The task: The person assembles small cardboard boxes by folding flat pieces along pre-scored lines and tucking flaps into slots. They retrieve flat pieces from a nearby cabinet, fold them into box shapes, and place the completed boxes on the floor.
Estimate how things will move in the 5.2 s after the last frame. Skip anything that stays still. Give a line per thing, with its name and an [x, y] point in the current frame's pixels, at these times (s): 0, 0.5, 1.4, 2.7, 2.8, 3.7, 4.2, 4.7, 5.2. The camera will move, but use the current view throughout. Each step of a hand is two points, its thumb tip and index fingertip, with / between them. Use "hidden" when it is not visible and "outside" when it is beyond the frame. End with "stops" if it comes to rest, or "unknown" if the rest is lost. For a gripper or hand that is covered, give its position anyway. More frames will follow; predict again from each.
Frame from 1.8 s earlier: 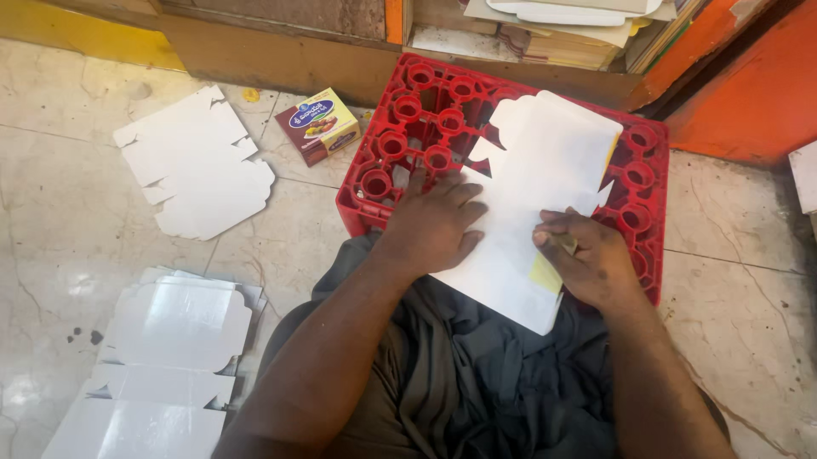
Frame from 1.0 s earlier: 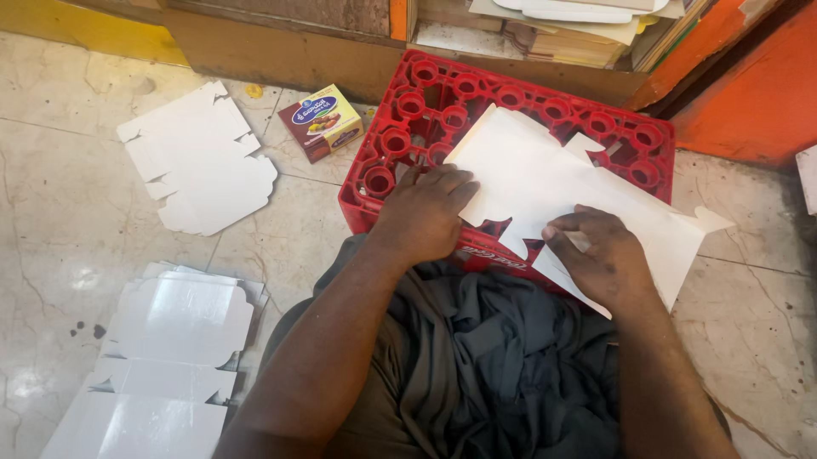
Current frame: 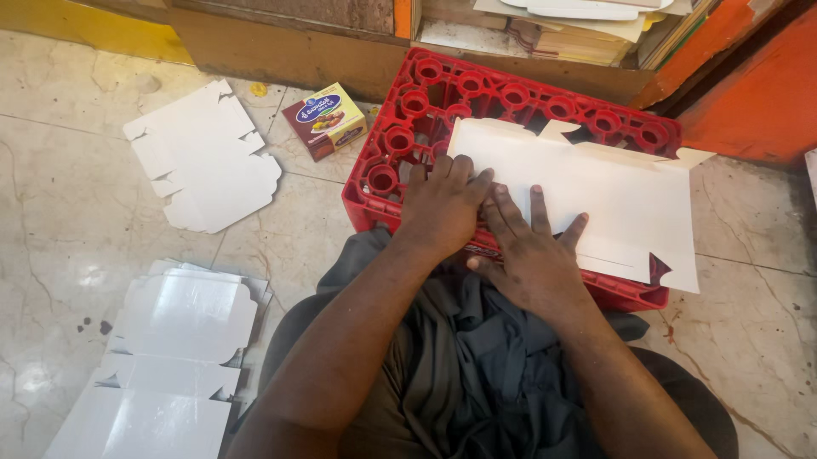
white, maroon and yellow cardboard box blank: [572, 199] [570, 200] [572, 196] [569, 192] [567, 194] [563, 188] [558, 186] [547, 182] [542, 175]
left hand: [477, 200]/[487, 171] [455, 197]/[453, 158] [502, 236]/[487, 183] [515, 252]/[501, 191] [516, 253]/[501, 191] [520, 267]/[509, 192] [509, 240]/[500, 194] [529, 258]/[523, 200] [527, 254]/[523, 202]
right hand: [467, 263]/[491, 199] [478, 263]/[497, 202] [475, 268]/[506, 193] [533, 249]/[541, 213] [542, 231]/[543, 210] [518, 248]/[523, 198] [528, 256]/[543, 206] [548, 262]/[553, 216] [576, 217]/[579, 214]

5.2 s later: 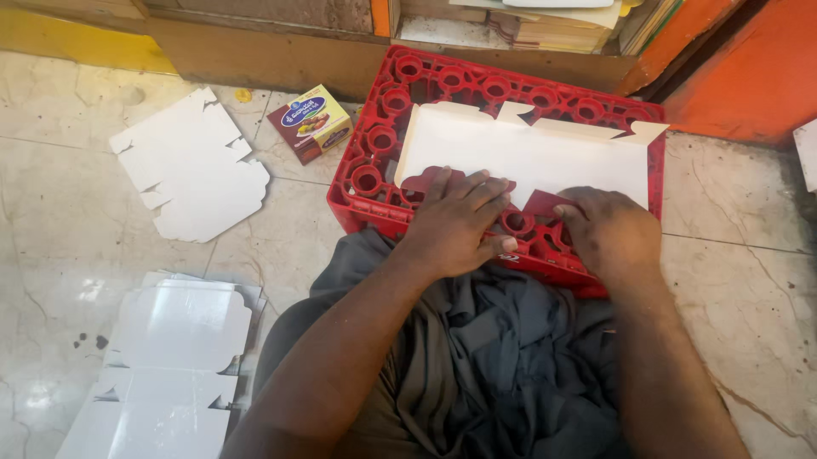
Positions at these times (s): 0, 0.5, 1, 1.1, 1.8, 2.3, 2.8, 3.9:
white, maroon and yellow cardboard box blank: [525, 168] [525, 166] [526, 167] [528, 169] [524, 163] [508, 160] [476, 161] [470, 157]
left hand: [513, 248]/[507, 196] [514, 250]/[505, 197] [510, 250]/[504, 197] [509, 248]/[504, 197] [518, 266]/[509, 202] [514, 247]/[500, 198] [520, 253]/[509, 203] [513, 238]/[503, 201]
right hand: [561, 208]/[564, 206] [521, 233]/[541, 207] [512, 268]/[535, 204] [515, 272]/[535, 200] [536, 271]/[557, 203] [515, 269]/[540, 198] [574, 261]/[577, 218] [576, 221]/[572, 210]

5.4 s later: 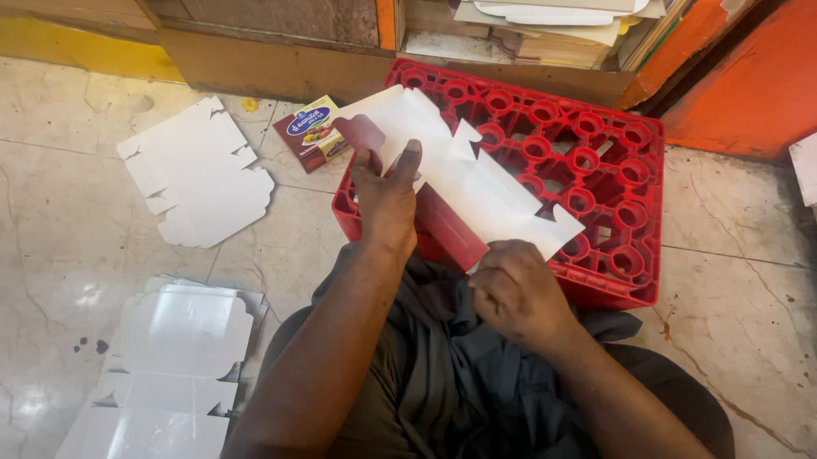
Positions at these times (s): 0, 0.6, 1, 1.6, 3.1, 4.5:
white, maroon and yellow cardboard box blank: [453, 181] [532, 198] [560, 217] [617, 225] [602, 219] [511, 177]
left hand: [416, 148]/[387, 139] [481, 214]/[449, 145] [521, 269]/[512, 168] [536, 250]/[521, 220] [549, 264]/[516, 193] [535, 261]/[521, 233]
right hand: [477, 285]/[477, 282] [512, 204]/[532, 163] [557, 211]/[569, 173] [719, 178]/[708, 195] [700, 184]/[674, 212] [520, 269]/[513, 238]

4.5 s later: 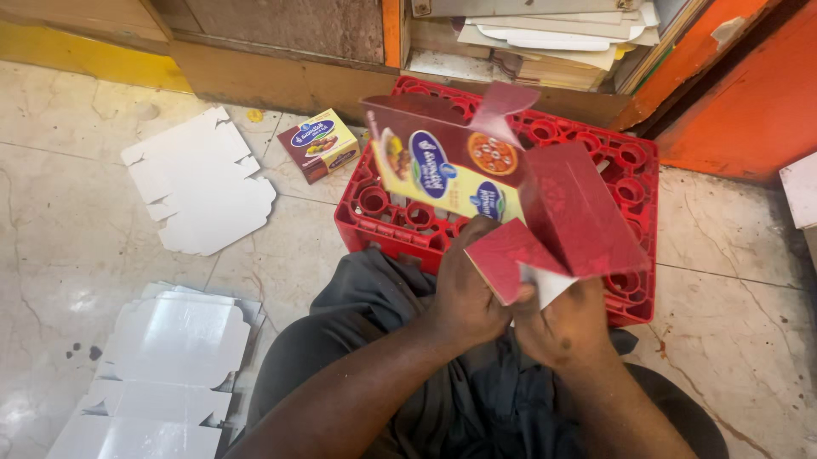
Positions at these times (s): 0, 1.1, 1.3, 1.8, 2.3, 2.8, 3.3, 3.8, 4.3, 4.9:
white, maroon and yellow cardboard box blank: [508, 191] [509, 212] [521, 197] [511, 163] [496, 151] [511, 146] [506, 156] [487, 232] [473, 248] [481, 260]
left hand: [531, 274]/[518, 245] [547, 256]/[525, 221] [480, 175]/[429, 128] [444, 149]/[449, 141] [523, 208]/[522, 168] [533, 221]/[534, 199] [522, 235]/[511, 223] [550, 271]/[544, 229] [476, 188]/[465, 186] [504, 209]/[504, 200]
right hand: [517, 281]/[510, 251] [624, 220]/[611, 231] [618, 236]/[622, 220] [604, 239]/[602, 211] [597, 214]/[603, 199] [590, 216]/[609, 209] [573, 227]/[584, 204] [560, 193]/[566, 177] [554, 214]/[557, 198] [558, 219]/[547, 212]

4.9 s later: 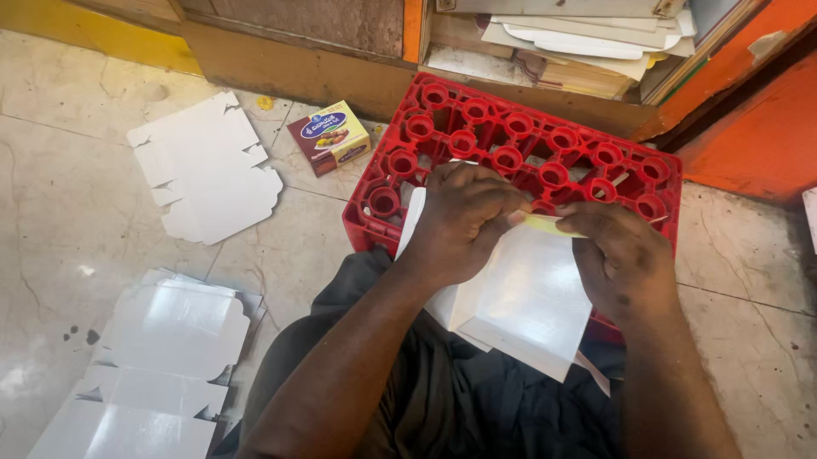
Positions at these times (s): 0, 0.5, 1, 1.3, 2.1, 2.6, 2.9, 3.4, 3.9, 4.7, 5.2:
white, maroon and yellow cardboard box blank: [495, 268] [503, 268] [500, 267] [517, 134] [536, 149] [546, 148] [586, 137] [599, 155] [607, 156] [603, 154] [599, 149]
left hand: [524, 217]/[524, 208] [523, 219]/[525, 209] [533, 229]/[538, 216] [552, 234]/[549, 196] [527, 221]/[523, 210] [530, 234]/[527, 223] [530, 234]/[540, 221] [543, 272]/[535, 213] [511, 213]/[509, 203] [516, 222]/[523, 190] [514, 236]/[525, 206]
right hand: [578, 230]/[568, 223] [586, 232]/[576, 220] [574, 235]/[570, 225] [591, 216]/[607, 184] [653, 193]/[642, 171] [582, 198]/[590, 178] [615, 193]/[640, 179] [595, 196]/[623, 171] [593, 196]/[631, 179] [558, 212]/[590, 193] [549, 219]/[583, 190]

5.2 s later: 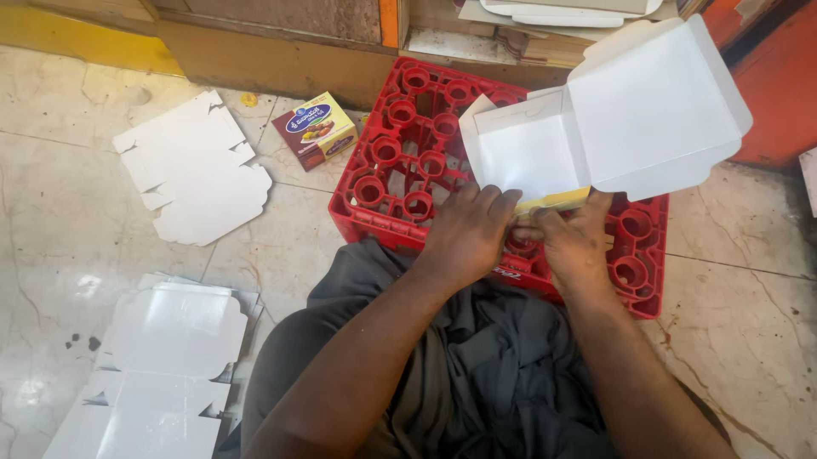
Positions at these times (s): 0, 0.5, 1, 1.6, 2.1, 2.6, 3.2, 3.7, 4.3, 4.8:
white, maroon and yellow cardboard box blank: [587, 130] [576, 122] [530, 150] [518, 155] [520, 133] [515, 136] [514, 135] [483, 153] [510, 135] [497, 133]
left hand: [504, 224]/[514, 192] [524, 225]/[516, 203] [445, 155]/[427, 141] [483, 175]/[448, 163] [495, 215]/[498, 194] [497, 220]/[509, 191] [502, 218]/[505, 209] [472, 159]/[443, 155] [505, 195]/[447, 147] [487, 177]/[447, 170]
right hand: [540, 205]/[574, 173] [541, 194]/[598, 169] [585, 192]/[575, 166] [518, 257]/[529, 222] [539, 207]/[546, 200] [547, 199]/[555, 196] [514, 228]/[537, 202] [504, 244]/[525, 210] [528, 201]/[587, 147] [532, 209]/[582, 155]

